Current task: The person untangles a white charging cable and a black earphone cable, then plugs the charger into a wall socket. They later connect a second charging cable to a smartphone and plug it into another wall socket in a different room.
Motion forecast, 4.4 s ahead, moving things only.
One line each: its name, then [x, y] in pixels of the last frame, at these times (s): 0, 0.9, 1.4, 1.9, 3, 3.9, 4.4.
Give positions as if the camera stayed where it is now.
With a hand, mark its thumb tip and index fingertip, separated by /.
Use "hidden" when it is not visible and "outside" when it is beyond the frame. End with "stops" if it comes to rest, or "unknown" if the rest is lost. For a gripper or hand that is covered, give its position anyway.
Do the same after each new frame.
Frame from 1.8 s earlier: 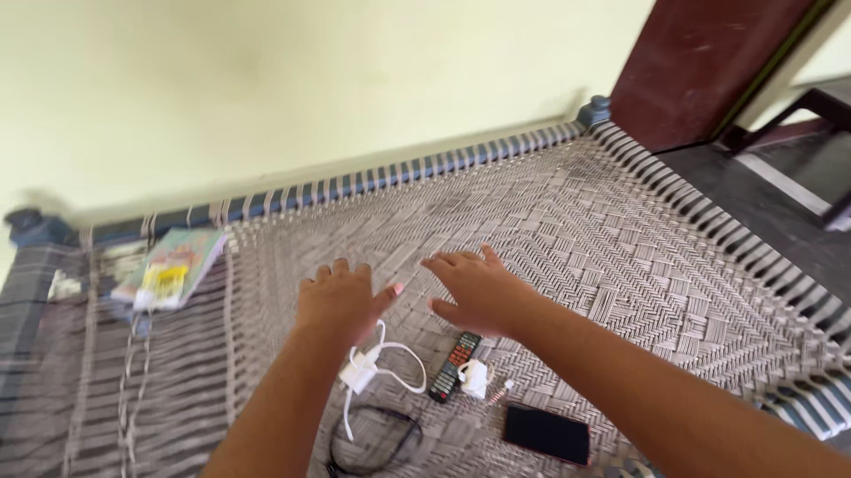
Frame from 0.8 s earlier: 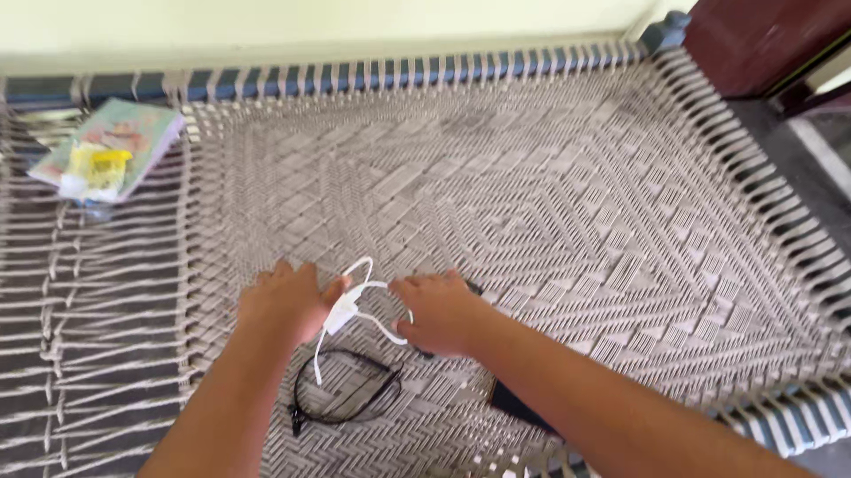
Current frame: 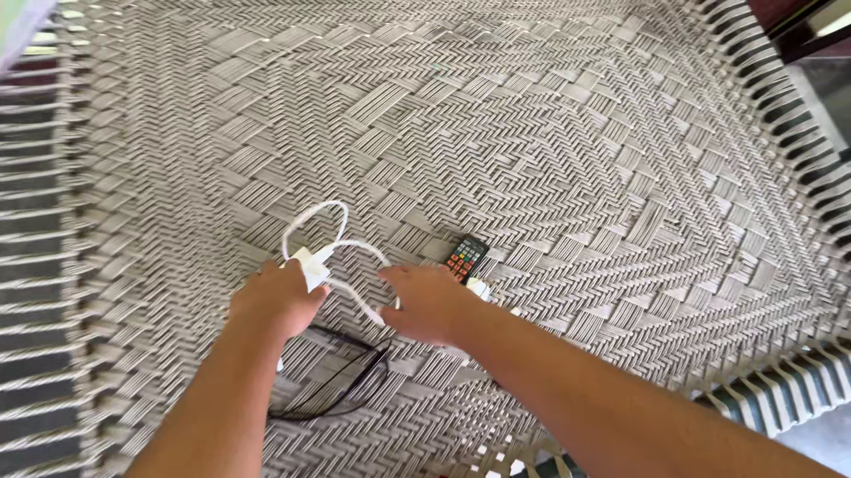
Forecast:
white charger with long white cable: [310, 270] [313, 257] [298, 91] outside hidden outside hidden
left hand: [327, 288]/[294, 274] [327, 256]/[297, 229] [269, 48]/[294, 87] outside unknown
right hand: [381, 314]/[382, 270] [343, 292]/[356, 251] [373, 92]/[371, 124] outside unknown

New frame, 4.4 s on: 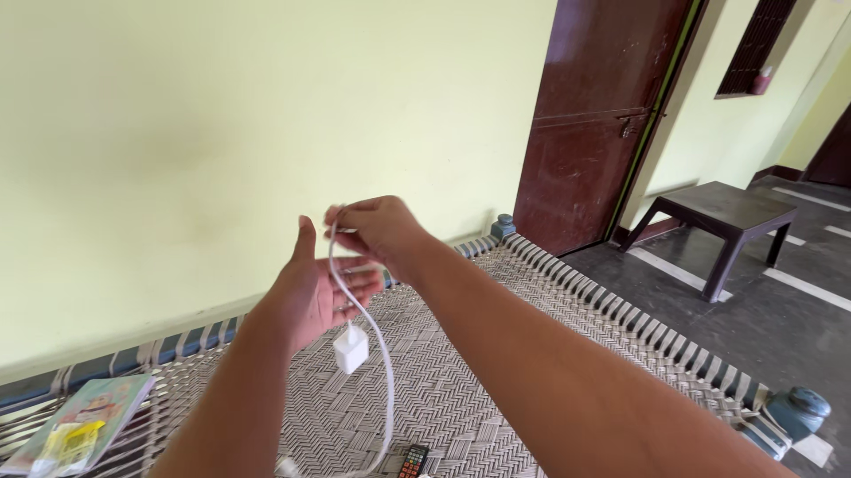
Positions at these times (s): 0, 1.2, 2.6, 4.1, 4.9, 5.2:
white charger with long white cable: [351, 348] [328, 409] [330, 456] [411, 415] [349, 405] [347, 406]
left hand: [308, 231]/[365, 269] [337, 322]/[342, 310] [344, 318]/[341, 324] [417, 363]/[415, 365] [424, 423]/[421, 423] outside
right hand: [340, 215]/[333, 224] [339, 310]/[333, 324] [347, 322]/[352, 333] [425, 371]/[426, 372] [432, 410]/[434, 418] [447, 430]/[451, 437]

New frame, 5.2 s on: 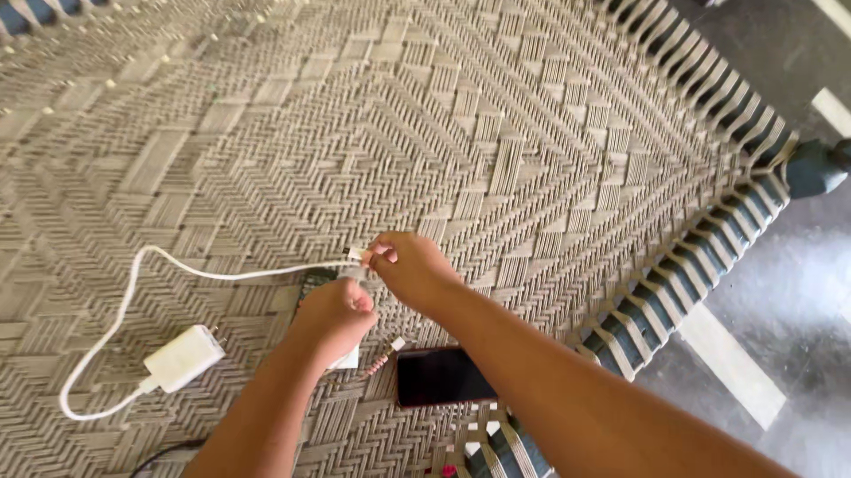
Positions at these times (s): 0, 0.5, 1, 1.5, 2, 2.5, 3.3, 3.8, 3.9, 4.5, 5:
white charger with long white cable: [149, 250] [148, 249] [107, 266] [163, 371] [162, 371] [160, 378] outside hidden hidden hidden hidden
black neckband earphones: [166, 455] [166, 455] [166, 455] [166, 455] [166, 455] outside hidden hidden hidden hidden hidden
left hand: [368, 313]/[364, 310] [334, 309]/[319, 292] [224, 375]/[208, 362] outside/[143, 458] outside/[147, 451] [221, 467]/[191, 461] unknown
right hand: [365, 256]/[373, 258] [363, 287]/[367, 288] [221, 385]/[240, 376] outside outside/[210, 467] [204, 457]/[229, 441] unknown

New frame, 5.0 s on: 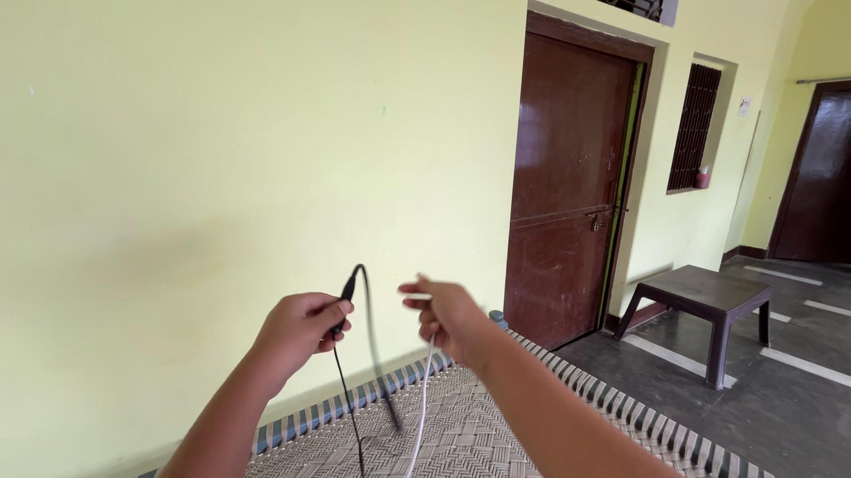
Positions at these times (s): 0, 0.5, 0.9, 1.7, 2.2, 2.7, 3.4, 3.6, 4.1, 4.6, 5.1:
white charger with long white cable: [424, 398] [377, 402] [370, 400] [333, 426] [311, 411] [290, 430] [318, 428] [318, 414] [304, 402] [340, 409] [342, 409]
black neckband earphones: [351, 292] [365, 290] [379, 310] [426, 268] [416, 260] [385, 240] [357, 356] [344, 375] [368, 318] [389, 312] [380, 311]
left hand: [350, 307]/[353, 320] [351, 310]/[333, 301] [375, 327]/[390, 356] [367, 341]/[367, 366] [337, 333]/[355, 335] [316, 308]/[268, 309] [356, 295]/[351, 324] [335, 292]/[336, 317] [352, 315]/[349, 335] [379, 315]/[378, 335] [372, 312]/[376, 333]
right hand: [420, 278]/[399, 295] [360, 297]/[361, 314] [392, 298]/[368, 309] [431, 282]/[409, 280] [416, 265]/[398, 274] [399, 233]/[365, 258] [376, 363]/[362, 357] [360, 386]/[345, 364] [368, 304]/[363, 300] [393, 307]/[379, 316] [381, 308]/[367, 307]

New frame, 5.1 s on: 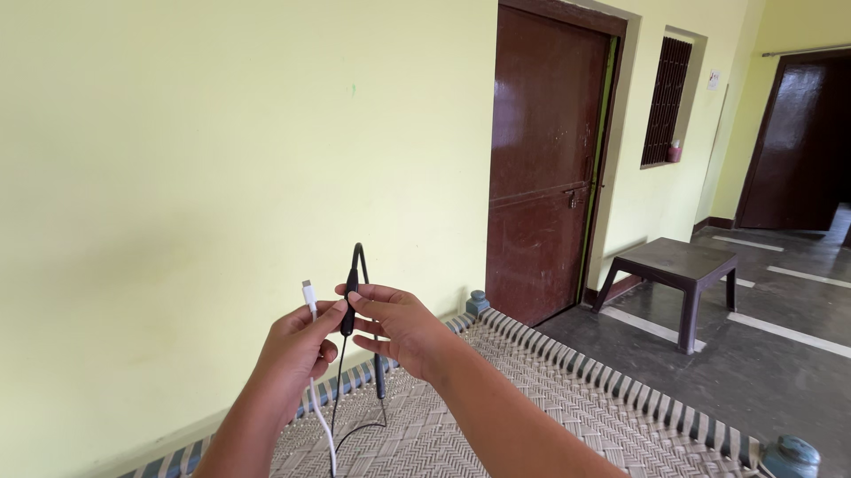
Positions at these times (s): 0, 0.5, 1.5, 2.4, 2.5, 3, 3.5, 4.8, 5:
white charger with long white cable: [315, 401] [302, 398] [294, 409] [283, 416] [282, 415] [293, 406] [267, 323] [260, 320] [274, 321]
black neckband earphones: [351, 299] [327, 293] [343, 300] [348, 298] [350, 295] [342, 272] [333, 164] [332, 194] [339, 192]
left hand: [342, 301]/[348, 321] [315, 285]/[322, 304] [327, 301]/[333, 305] [324, 302]/[328, 304] [325, 300]/[326, 302] [332, 291]/[334, 292] [326, 180]/[326, 183] [320, 203]/[321, 208] [325, 204]/[326, 207]
right hand: [351, 295]/[337, 295] [326, 292]/[308, 290] [344, 295]/[325, 295] [337, 311]/[339, 298] [342, 310]/[349, 300] [352, 290]/[346, 278] [351, 187]/[351, 173] [343, 213]/[344, 197] [348, 211]/[349, 196]

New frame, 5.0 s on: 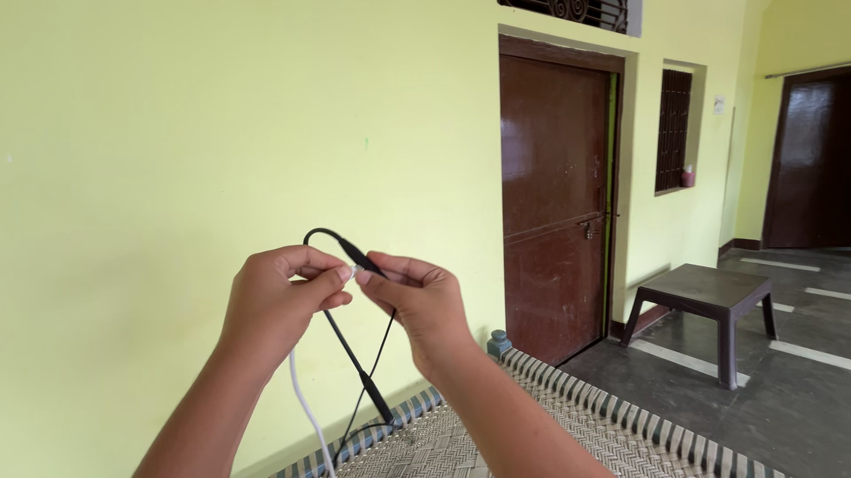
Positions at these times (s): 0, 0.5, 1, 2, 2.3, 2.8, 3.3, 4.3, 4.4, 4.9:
white charger with long white cable: [298, 392] [303, 377] [311, 390] [301, 393] [301, 397] [306, 407] [295, 451] [357, 455] [364, 458] [378, 396]
black neckband earphones: [358, 258] [364, 249] [368, 245] [356, 250] [354, 262] [354, 273] [386, 353] [372, 470] outside [399, 385]
left hand: [346, 271]/[346, 273] [347, 260]/[349, 263] [368, 265]/[365, 265] [346, 260]/[349, 279] [344, 269]/[345, 292] [344, 275]/[347, 297] [370, 347]/[367, 367] [372, 328]/[368, 362] [398, 312]/[391, 347] [341, 362]/[356, 347]
right hand: [368, 276]/[368, 260] [378, 269]/[373, 257] [390, 267]/[378, 255] [374, 275]/[371, 255] [363, 287]/[364, 261] [358, 298]/[361, 274] [403, 282]/[372, 307] [358, 407]/[363, 400] [340, 400]/[338, 416] [378, 285]/[357, 308]

